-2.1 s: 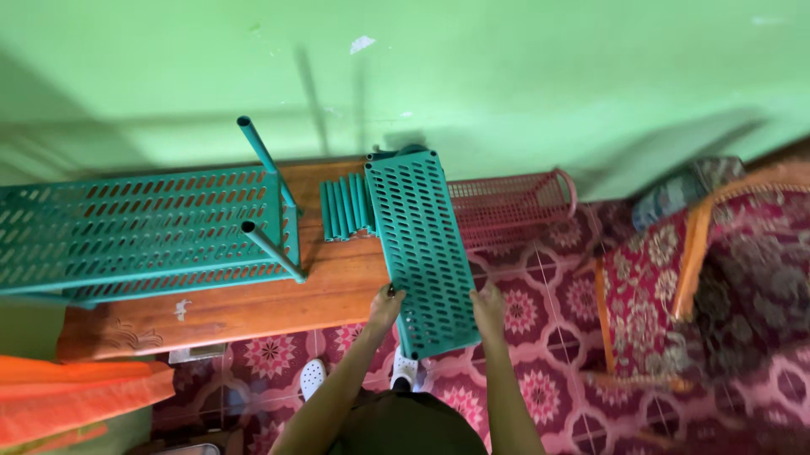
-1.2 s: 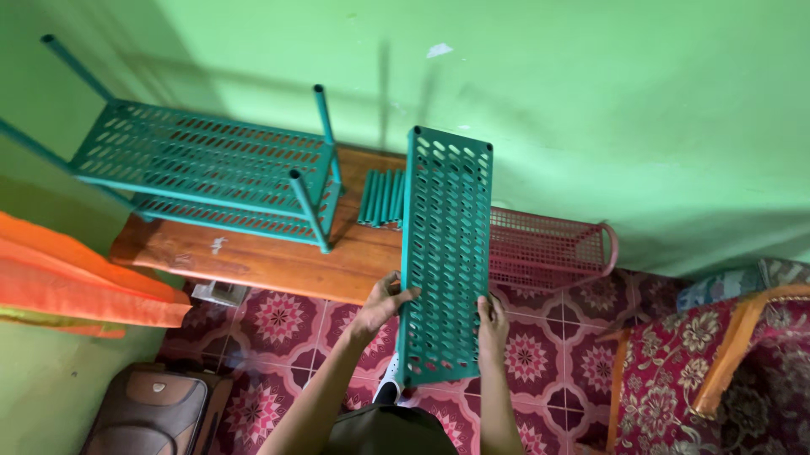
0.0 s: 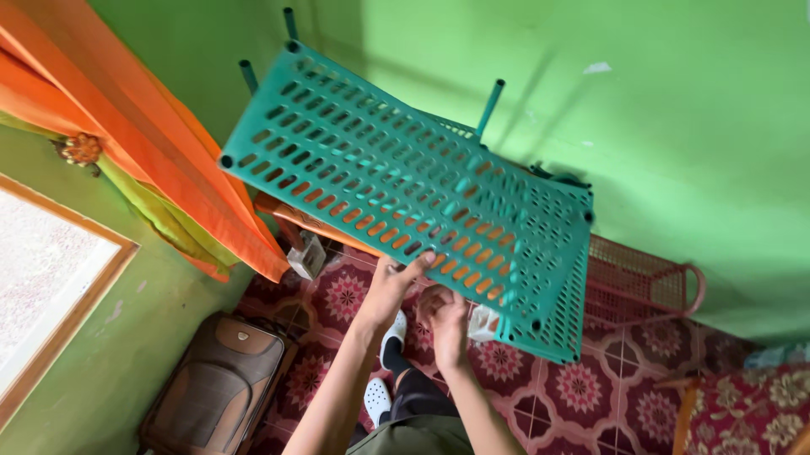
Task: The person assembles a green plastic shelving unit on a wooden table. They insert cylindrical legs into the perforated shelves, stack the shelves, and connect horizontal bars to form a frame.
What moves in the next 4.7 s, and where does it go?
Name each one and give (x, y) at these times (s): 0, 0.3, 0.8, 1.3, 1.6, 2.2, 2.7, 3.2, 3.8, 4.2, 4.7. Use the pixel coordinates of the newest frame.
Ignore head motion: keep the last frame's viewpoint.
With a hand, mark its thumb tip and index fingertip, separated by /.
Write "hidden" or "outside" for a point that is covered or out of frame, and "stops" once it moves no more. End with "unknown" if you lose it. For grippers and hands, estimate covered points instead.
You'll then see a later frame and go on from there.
green perforated shelf panel: (411, 196) (416, 161) (395, 111) (407, 111) (432, 118) (418, 75) (423, 87) (425, 85) (424, 79) (429, 83) (423, 69)
left hand: (429, 257)/(432, 243) (411, 210)/(420, 203) (348, 156)/(350, 155) (358, 147)/(369, 150) (379, 162)/(387, 160) (390, 170)/(398, 172) (252, 131)/(248, 131) (271, 85)/(277, 81) (274, 94)/(290, 111) (286, 99)/(298, 124) (286, 93)/(299, 113)
right hand: (461, 305)/(432, 286) (434, 235)/(425, 225) (418, 147)/(416, 141) (435, 138)/(433, 139) (478, 140)/(477, 136) (486, 113)/(481, 108) (476, 109)/(469, 109) (480, 111)/(472, 111) (460, 113)/(449, 116) (304, 102)/(312, 110) (297, 102)/(300, 126)

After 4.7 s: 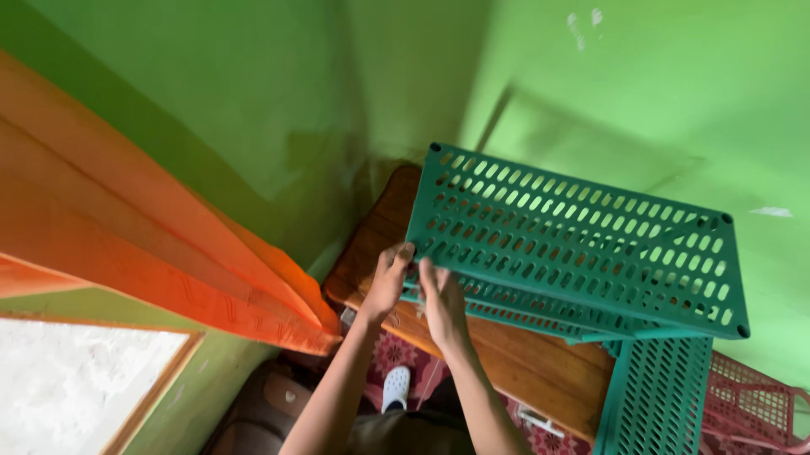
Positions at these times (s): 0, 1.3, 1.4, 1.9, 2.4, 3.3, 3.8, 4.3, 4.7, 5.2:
green perforated shelf panel: (576, 244) (572, 246) (571, 245) (577, 249) (576, 248) (607, 261) (592, 258) (564, 239) (578, 241) (579, 241)
left hand: (409, 246)/(417, 264) (436, 145)/(449, 164) (434, 143)/(444, 156) (440, 146)/(445, 155) (447, 170)/(453, 154) (534, 232)/(535, 210) (651, 321)/(672, 300) (756, 362)/(777, 343) (738, 347)/(765, 336) (743, 344)/(767, 329)
right hand: (424, 268)/(419, 287) (447, 146)/(478, 175) (448, 146)/(478, 176) (451, 145)/(484, 179) (456, 147)/(460, 172) (552, 217)/(558, 205) (704, 319)/(709, 309) (685, 358)/(689, 336) (716, 341)/(688, 306) (720, 335)/(693, 301)

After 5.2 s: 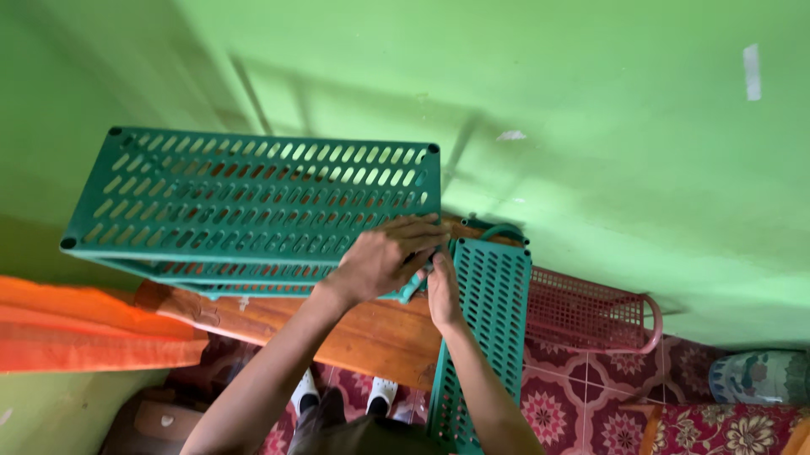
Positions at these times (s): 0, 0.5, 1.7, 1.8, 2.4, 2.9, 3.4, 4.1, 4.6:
green perforated shelf panel: (259, 196) (250, 192) (248, 201) (245, 202) (241, 203) (247, 211) (246, 208) (243, 205) (244, 176)
green plastic shelving unit: (289, 240) (289, 240) (289, 240) (289, 240) (289, 240) (289, 240) (289, 240) (257, 246) (250, 231)
left hand: (428, 257)/(444, 236) (408, 247)/(418, 214) (423, 175)/(407, 169) (425, 176)/(407, 165) (418, 174)/(408, 171) (406, 178)/(405, 168) (418, 175)/(414, 152) (185, 228)/(162, 204) (167, 215)/(140, 185)
right hand: (441, 254)/(432, 228) (426, 267)/(410, 256) (397, 191)/(403, 175) (400, 190)/(403, 175) (401, 190)/(401, 177) (423, 185)/(418, 171) (412, 193)/(422, 172) (396, 243)/(394, 233) (396, 211)/(396, 203)

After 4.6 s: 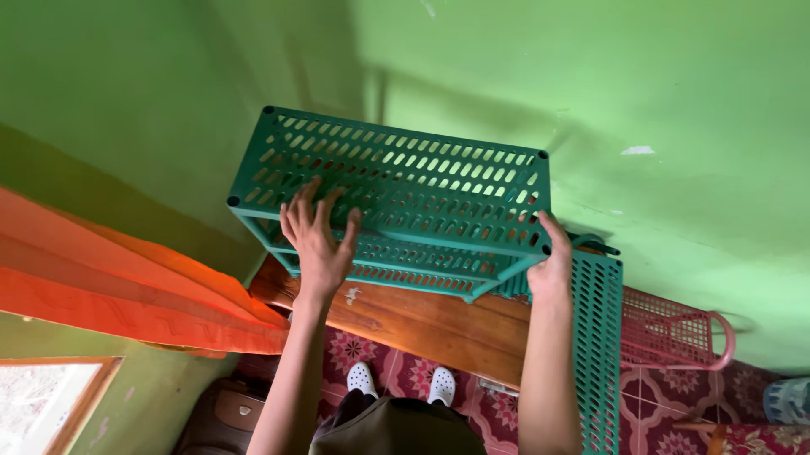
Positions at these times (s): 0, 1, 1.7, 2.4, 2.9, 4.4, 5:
green perforated shelf panel: (395, 181) (373, 206) (377, 278) (422, 316) (460, 315) (456, 273) (480, 279)
green plastic shelving unit: (390, 230) (377, 222) (369, 265) (366, 277) (373, 280) (373, 249) (388, 251)
left hand: (354, 214)/(333, 188) (267, 274)/(231, 268) (264, 390)/(268, 380) (295, 409)/(304, 398) (390, 408)/(369, 392) (427, 361)/(411, 365) (502, 336)/(497, 329)
right hand: (544, 213)/(537, 205) (528, 222)/(521, 209) (517, 238)/(505, 222) (477, 267)/(497, 256) (469, 295)/(474, 280) (434, 310)/(448, 279) (509, 317)/(506, 315)

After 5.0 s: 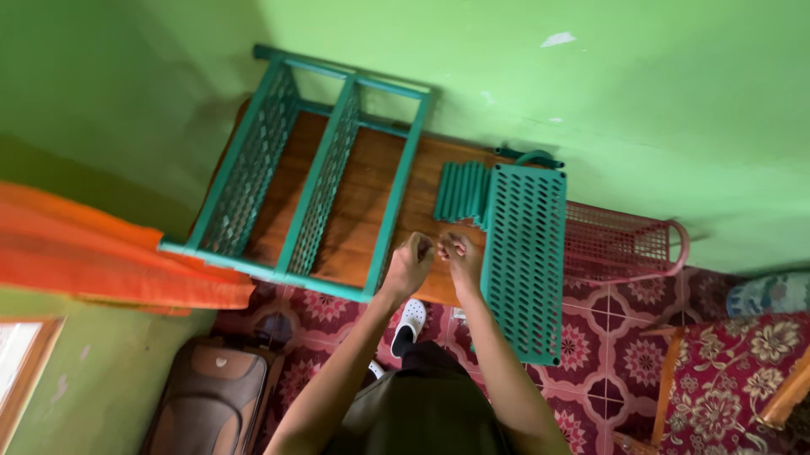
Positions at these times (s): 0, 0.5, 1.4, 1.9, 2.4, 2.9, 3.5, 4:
green plastic tube: hidden hidden (495, 205) (479, 204) (473, 135) (461, 124) (461, 117) (455, 124)
left hand: (431, 250)/(426, 244) (479, 229)/(477, 213) (481, 237)/(472, 223) (455, 238)/(445, 227) (438, 138)/(415, 101) (438, 129)/(417, 93) (435, 128)/(417, 98) (434, 123)/(414, 104)
right hand: (445, 237)/(444, 236) (504, 232)/(501, 233) (492, 230)/(483, 232) (471, 217)/(471, 208) (472, 146)/(474, 146) (463, 135)/(468, 133) (461, 124)/(466, 118) (457, 127)/(462, 131)

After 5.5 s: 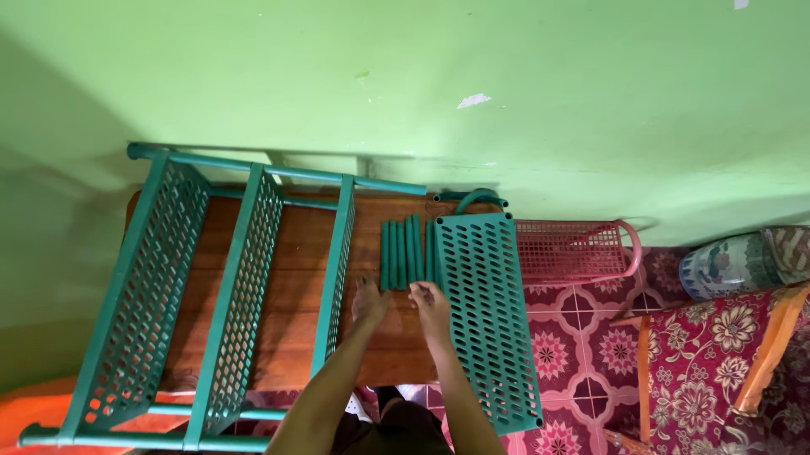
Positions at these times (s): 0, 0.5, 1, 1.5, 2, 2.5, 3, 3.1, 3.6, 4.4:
green plastic tube: (385, 255) (383, 246) (391, 256) (386, 311) (378, 355) (381, 380) (384, 397) (382, 397) (381, 405) (385, 404)
left hand: (389, 291)/(366, 270) (388, 281)/(371, 269) (384, 286)/(381, 282) (368, 367)/(375, 358) (334, 434)/(308, 414) (351, 407)/(320, 396) (362, 422)/(320, 388) (362, 420)/(321, 391) (364, 420)/(325, 390) (361, 415)/(327, 385)
right hand: (415, 286)/(412, 286) (414, 285)/(411, 286) (410, 267)/(403, 263) (396, 316)/(382, 308) (387, 366)/(382, 360) (391, 393)/(387, 377) (392, 412)/(387, 388) (388, 413)/(384, 391) (386, 417)/(382, 394) (388, 416)/(375, 395)

